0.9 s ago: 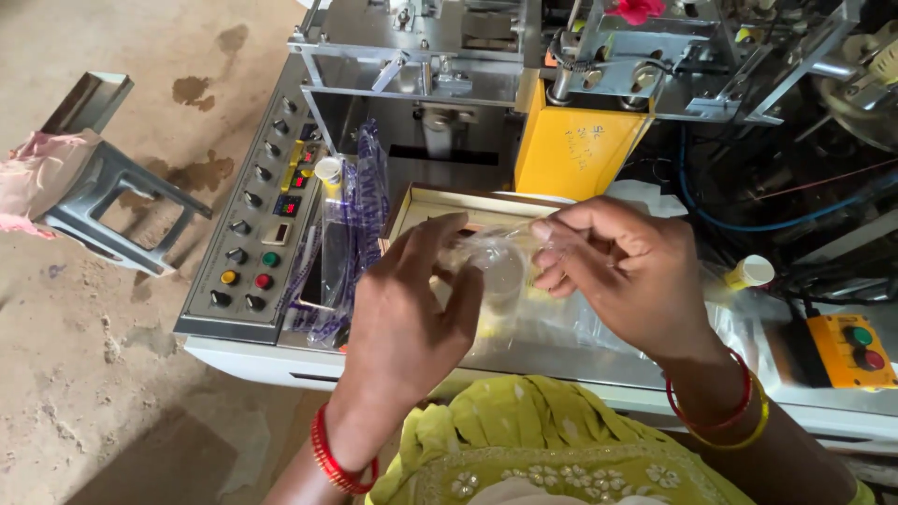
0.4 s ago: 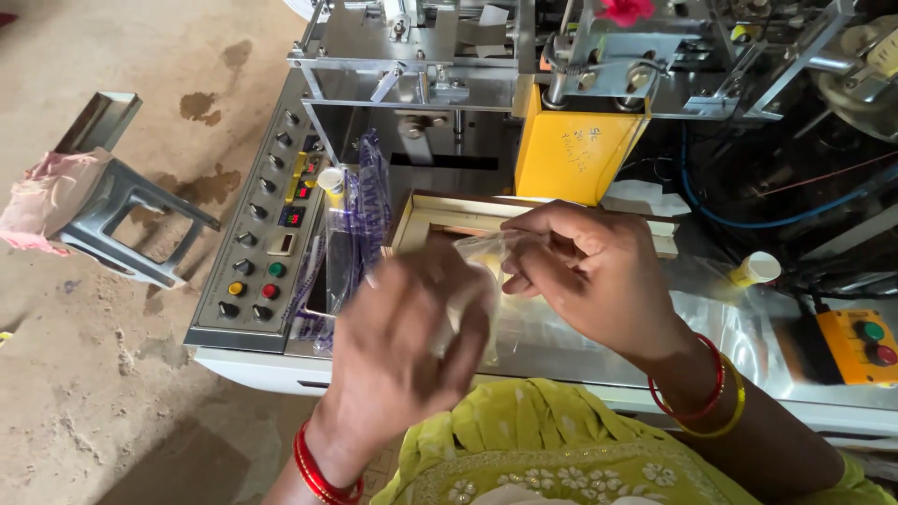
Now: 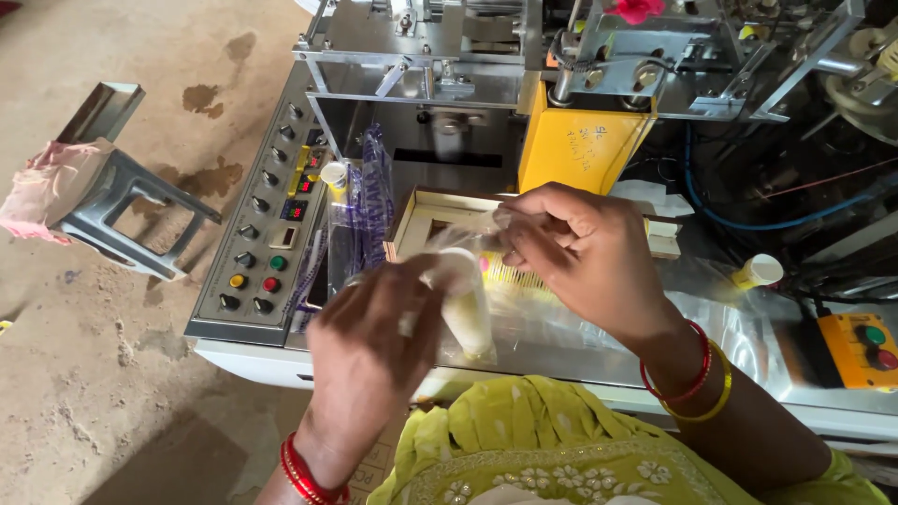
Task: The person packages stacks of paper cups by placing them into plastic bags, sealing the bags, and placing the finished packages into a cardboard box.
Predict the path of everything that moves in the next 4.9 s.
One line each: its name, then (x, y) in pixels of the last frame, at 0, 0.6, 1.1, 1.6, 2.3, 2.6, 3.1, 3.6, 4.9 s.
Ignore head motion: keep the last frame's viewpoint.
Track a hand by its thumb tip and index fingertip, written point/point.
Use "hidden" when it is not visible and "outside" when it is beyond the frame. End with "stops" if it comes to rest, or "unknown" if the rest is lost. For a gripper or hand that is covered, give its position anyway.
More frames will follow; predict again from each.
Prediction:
stack of paper cups in clear plastic bag: (466, 302) (458, 318) (511, 331) (464, 341) (448, 349) (431, 332) (299, 360) hidden hidden
left hand: (448, 284)/(434, 253) (401, 324)/(430, 311) (483, 350)/(498, 334) (446, 317)/(447, 293) (435, 291)/(440, 320) (381, 274)/(381, 276) (311, 360)/(248, 320) unknown
right hand: (512, 231)/(504, 223) (514, 250)/(500, 236) (501, 294)/(484, 286) (475, 295)/(456, 275) (471, 329)/(483, 322) (472, 336)/(493, 338) (621, 237)/(610, 242) (579, 286)/(588, 278) (647, 241)/(675, 229)

